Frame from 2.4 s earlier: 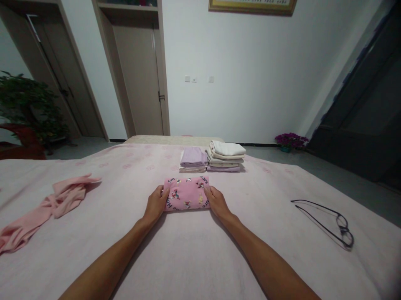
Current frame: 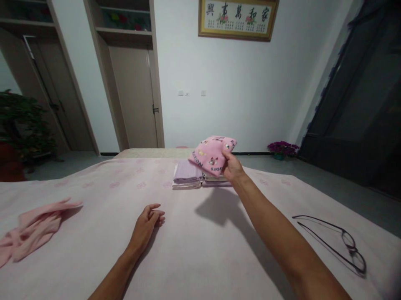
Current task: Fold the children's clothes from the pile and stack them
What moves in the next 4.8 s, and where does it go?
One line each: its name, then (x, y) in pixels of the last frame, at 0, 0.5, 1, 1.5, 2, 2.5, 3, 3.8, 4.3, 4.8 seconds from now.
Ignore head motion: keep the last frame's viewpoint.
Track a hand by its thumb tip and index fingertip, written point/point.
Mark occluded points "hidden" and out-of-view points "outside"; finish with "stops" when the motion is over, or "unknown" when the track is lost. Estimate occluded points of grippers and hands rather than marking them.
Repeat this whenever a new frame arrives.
pink cartoon-print shirt: (212, 155) (224, 155) (222, 158) stops
pink children's leggings: (36, 227) (36, 227) (36, 227) (36, 227) (36, 227) (85, 231) (138, 236) (157, 239) (157, 239) (161, 241)
left hand: (161, 209)/(159, 206) (163, 211)/(163, 208) (162, 212)/(164, 208) (158, 231)/(163, 223) (51, 240)/(62, 228) unknown
right hand: (220, 151)/(218, 148) (224, 158)/(226, 153) (217, 177)/(216, 174) (203, 227)/(201, 217) (201, 231)/(196, 226) (200, 230)/(195, 228) (199, 229)/(195, 227) (189, 242)/(184, 239) (189, 241)/(184, 242) (169, 249)/(168, 244)

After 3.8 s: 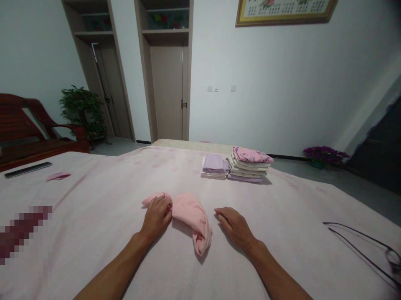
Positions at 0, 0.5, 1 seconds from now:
left hand: (171, 210)/(174, 209) (173, 209)/(174, 210) (181, 215)/(182, 216)
right hand: (219, 216)/(214, 214) (219, 216)/(215, 216) (205, 217)/(202, 215)

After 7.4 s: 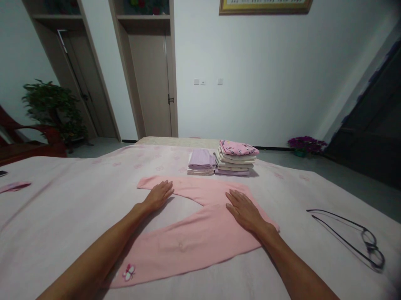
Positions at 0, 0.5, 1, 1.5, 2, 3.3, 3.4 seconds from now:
left hand: (171, 194)/(173, 189) (145, 179)/(139, 180) (144, 178)/(142, 171) (157, 182)/(156, 176) (178, 191)/(180, 182) unknown

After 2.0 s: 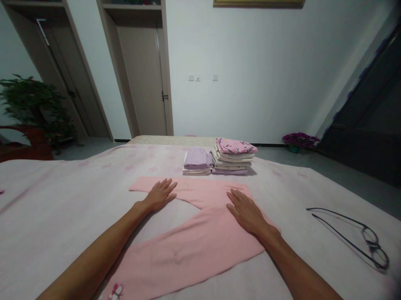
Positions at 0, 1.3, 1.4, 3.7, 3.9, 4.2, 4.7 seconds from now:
pink children's leggings: (207, 216) (207, 216) (207, 216) (206, 218) (205, 221) (192, 235) (189, 262)

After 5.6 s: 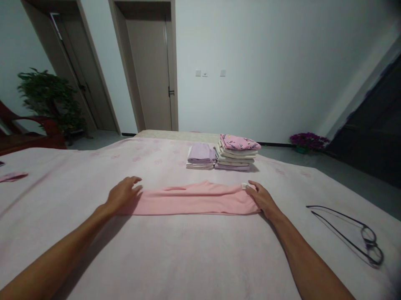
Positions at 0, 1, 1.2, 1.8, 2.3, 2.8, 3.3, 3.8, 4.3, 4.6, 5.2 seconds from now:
pink children's leggings: (191, 200) (202, 196) (203, 196) (193, 200) (193, 200) (193, 200) (193, 200) (185, 199) (188, 198) stops
left hand: (143, 187)/(143, 182) (201, 175)/(200, 177) (205, 178)/(205, 177) (207, 205)/(213, 196) (197, 202)/(201, 192) (171, 212)/(172, 211) (167, 210)/(167, 213) (129, 190)/(124, 193) (126, 182)/(124, 184) (127, 186)/(125, 188) (127, 188)/(126, 184)
right hand: (246, 187)/(247, 181) (248, 187)/(248, 183) (248, 188)/(250, 183) (229, 197)/(225, 184) (231, 199)/(230, 191) (225, 209)/(225, 213) (227, 212)/(227, 217) (227, 208)/(229, 215) (226, 208)/(228, 213) (227, 208)/(228, 213) (228, 211)/(227, 214)

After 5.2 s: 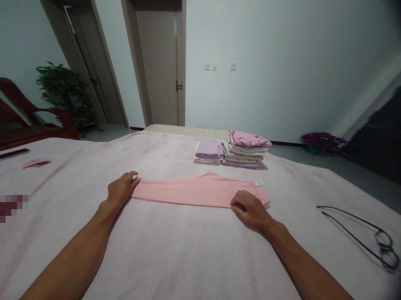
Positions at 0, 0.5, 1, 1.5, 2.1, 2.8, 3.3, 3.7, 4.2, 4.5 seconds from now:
pink children's leggings: (197, 191) (197, 191) (197, 191) (197, 191) (197, 191) (196, 191) (201, 191) (208, 191) stops
left hand: (139, 178)/(137, 175) (177, 200)/(182, 185) (157, 190)/(159, 178) (146, 184)/(145, 175) (141, 181)/(135, 174) (139, 179)/(131, 184) (149, 173)/(147, 169) (166, 179)/(167, 179) (172, 195)/(170, 197) (171, 188)/(171, 190)
right hand: (236, 206)/(235, 208) (233, 199)/(228, 188) (238, 198)/(239, 187) (247, 194)/(245, 185) (246, 195)/(246, 186) (247, 195)/(246, 187) (247, 194)/(245, 188) (247, 194)/(244, 189) (242, 196)/(235, 192) (225, 199)/(221, 195)

